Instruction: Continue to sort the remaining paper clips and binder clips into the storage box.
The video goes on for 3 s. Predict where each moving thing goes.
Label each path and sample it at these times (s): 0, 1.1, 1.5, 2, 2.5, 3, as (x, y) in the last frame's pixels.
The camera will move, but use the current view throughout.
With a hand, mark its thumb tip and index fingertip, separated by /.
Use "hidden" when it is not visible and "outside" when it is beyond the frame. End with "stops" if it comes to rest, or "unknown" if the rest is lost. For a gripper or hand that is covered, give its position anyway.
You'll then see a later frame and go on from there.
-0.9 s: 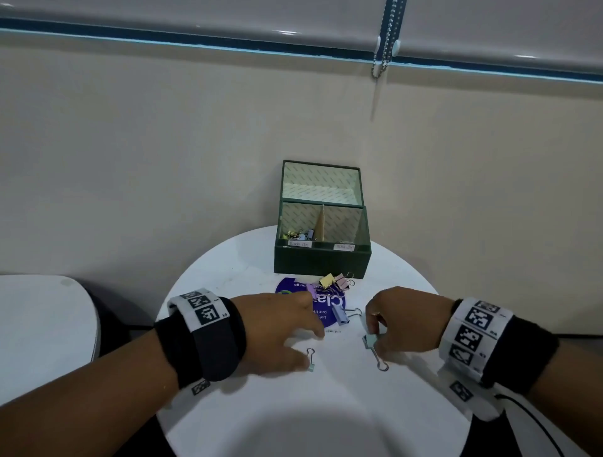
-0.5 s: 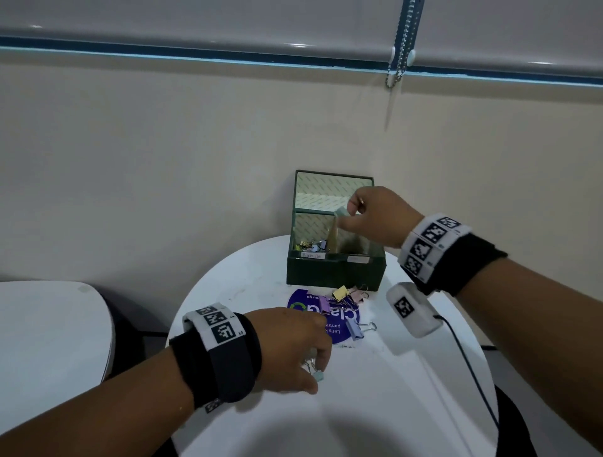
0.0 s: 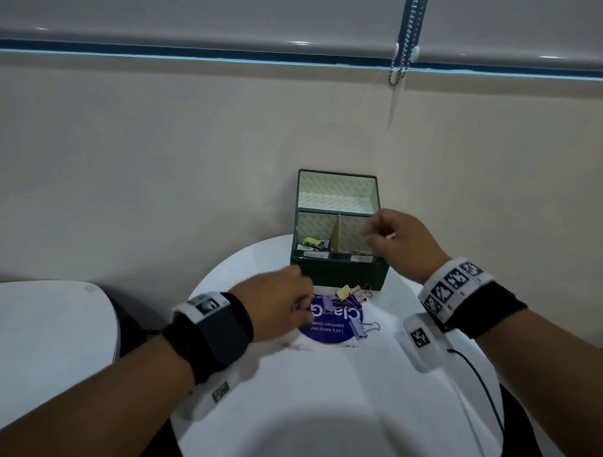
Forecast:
yellow binder clip: (343, 293) (351, 293) (351, 293) (314, 265) hidden hidden
pink binder clip: (361, 296) (390, 294) hidden hidden hidden hidden
lavender-blue binder clip: (358, 328) (358, 328) (358, 328) (355, 324) (348, 201) hidden
left hand: (317, 317)/(304, 308) (329, 310)/(343, 294) (337, 298)/(357, 288) (317, 276)/(316, 258) (290, 216)/(290, 199) (296, 249)/(307, 229)
right hand: (366, 236)/(362, 234) (392, 301)/(382, 296) (417, 349)/(403, 336) (353, 348)/(344, 315) (342, 207)/(346, 194) (377, 209)/(384, 222)

